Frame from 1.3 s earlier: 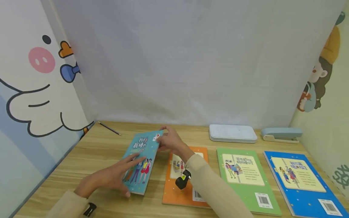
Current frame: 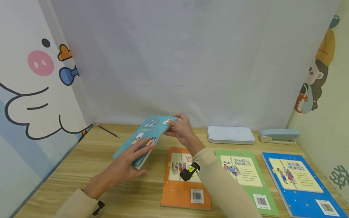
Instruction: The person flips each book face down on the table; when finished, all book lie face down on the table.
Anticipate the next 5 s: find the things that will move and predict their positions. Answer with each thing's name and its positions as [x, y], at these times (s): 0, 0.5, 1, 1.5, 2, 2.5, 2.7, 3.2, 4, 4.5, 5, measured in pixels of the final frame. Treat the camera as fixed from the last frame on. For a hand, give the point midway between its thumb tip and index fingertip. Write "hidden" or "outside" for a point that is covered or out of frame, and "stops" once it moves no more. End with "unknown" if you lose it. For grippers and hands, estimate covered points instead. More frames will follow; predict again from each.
teal paperback book: [146, 139] [150, 136] [151, 135] [152, 135] [153, 135] [151, 131] [149, 130] [143, 125] [146, 126] [144, 127] [147, 128]
left hand: [151, 157] [149, 150] [144, 145] [141, 142] [139, 141] [136, 137] [135, 135] [128, 130] stops
right hand: [168, 119] [169, 119] [168, 120] [167, 118] [167, 117] [169, 113] [171, 113] [170, 116] [171, 116] [169, 118] [171, 121]

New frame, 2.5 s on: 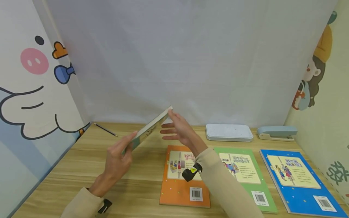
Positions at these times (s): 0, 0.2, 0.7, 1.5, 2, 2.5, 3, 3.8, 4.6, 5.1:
teal paperback book: [149, 130] [147, 128] [141, 124] [144, 124] [142, 125] [145, 127] [147, 128] [150, 131] [147, 137] [147, 141]
left hand: [134, 136] [133, 134] [126, 129] [125, 128] [123, 128] [126, 129] [129, 129] [133, 127] [131, 134] [130, 135]
right hand: [167, 111] [169, 111] [168, 114] [169, 114] [167, 117] [169, 119] [171, 121] stops

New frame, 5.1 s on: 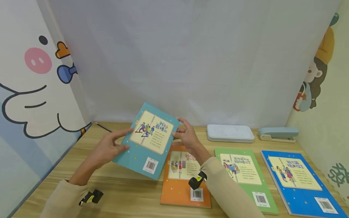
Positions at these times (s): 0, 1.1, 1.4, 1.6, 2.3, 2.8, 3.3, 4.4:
teal paperback book: [148, 141] [145, 150] [143, 153] [141, 157] [134, 164] [132, 167] stops
left hand: [132, 135] [129, 146] [129, 150] [127, 153] [123, 160] [121, 162] stops
right hand: [172, 124] [169, 129] [167, 132] [166, 135] [159, 141] [156, 143] stops

